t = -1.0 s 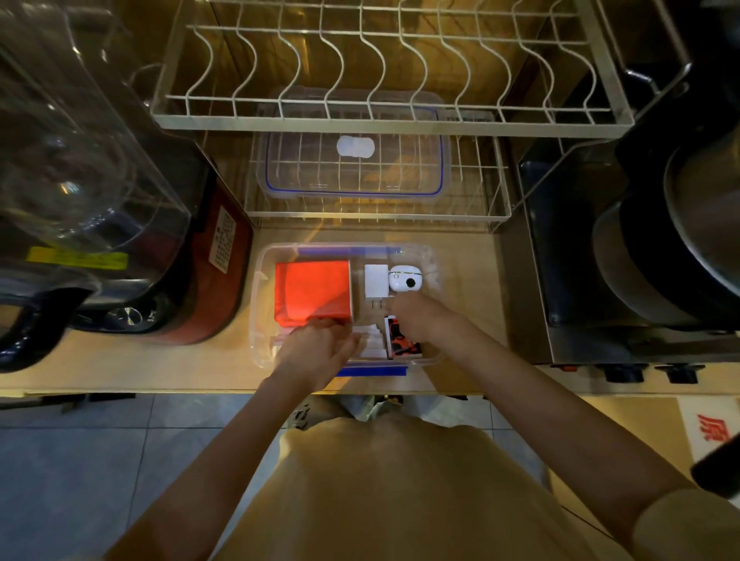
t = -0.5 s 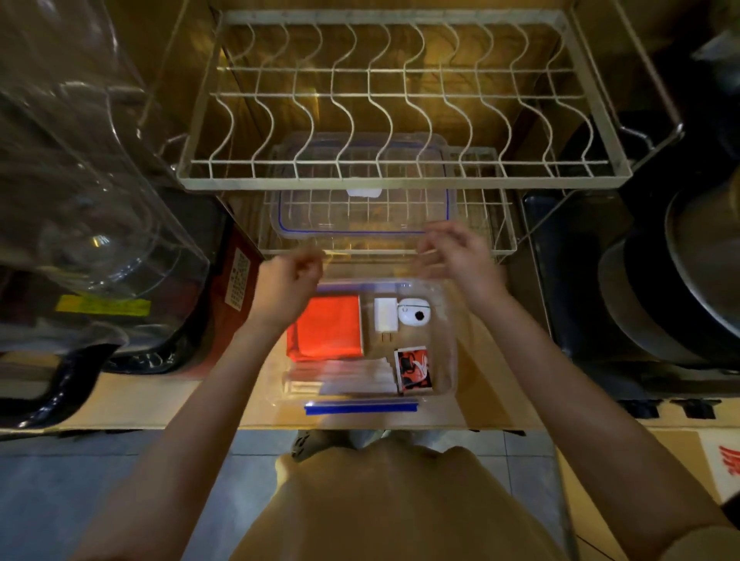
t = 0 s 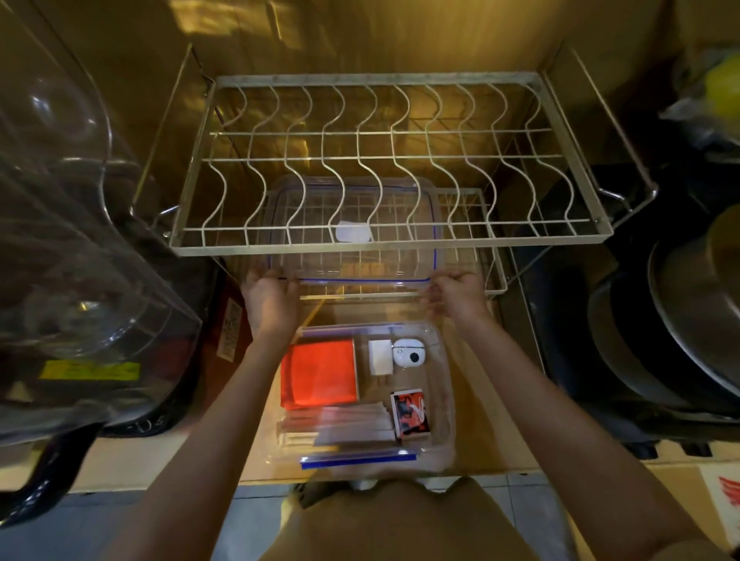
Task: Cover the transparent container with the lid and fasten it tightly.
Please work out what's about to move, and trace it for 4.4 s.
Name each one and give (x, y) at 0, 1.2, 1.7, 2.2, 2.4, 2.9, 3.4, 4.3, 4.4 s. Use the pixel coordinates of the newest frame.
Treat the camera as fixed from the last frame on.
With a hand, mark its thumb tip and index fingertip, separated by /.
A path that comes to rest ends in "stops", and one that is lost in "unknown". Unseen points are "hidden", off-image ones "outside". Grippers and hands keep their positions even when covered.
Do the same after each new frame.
clear lid with blue rim: (354, 231) (363, 390) (358, 391) (353, 392) (352, 392) (354, 387) (353, 385) stops
left hand: (290, 274)/(280, 269) (253, 376)/(281, 379) (274, 391)/(275, 381) (268, 386)/(254, 377) (271, 385)/(263, 377) (270, 385)/(259, 371) (270, 375)/(260, 375) (271, 374)/(256, 364) (271, 372)/(257, 363)
right hand: (435, 280)/(427, 279) (469, 379)/(461, 366) (452, 372)/(451, 353) (441, 378)/(444, 353) (435, 377)/(438, 354) (434, 380)/(434, 358) (432, 387)/(446, 347) (335, 333)/(356, 325) (333, 335)/(357, 322)

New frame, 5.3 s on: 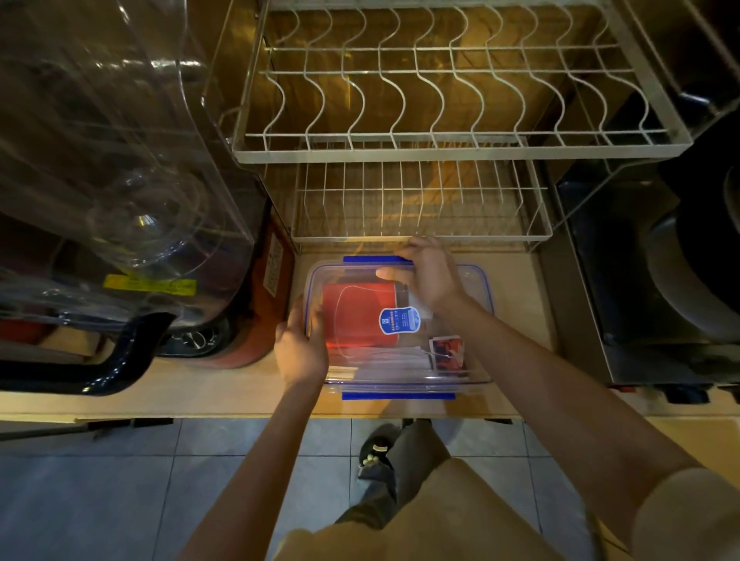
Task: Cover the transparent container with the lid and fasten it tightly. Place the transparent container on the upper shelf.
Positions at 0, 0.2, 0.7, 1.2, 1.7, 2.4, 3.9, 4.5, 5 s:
clear lid with blue rim: (399, 322) (399, 322) (399, 322) (400, 319) (399, 319) (399, 322) outside outside outside
transparent container with blue latches: (397, 333) (397, 333) (397, 333) (397, 333) (397, 333) (398, 334) (479, 58) (416, 23) outside
left hand: (315, 305)/(297, 296) (315, 305)/(297, 296) (316, 307)/(303, 301) (314, 306)/(300, 299) (316, 303)/(302, 297) (322, 338)/(305, 313) outside outside outside
right hand: (378, 271)/(395, 252) (378, 269)/(394, 252) (388, 407)/(393, 354) (410, 426)/(398, 356) (408, 403)/(402, 365) (464, 340)/(479, 326) outside/(674, 14) outside outside

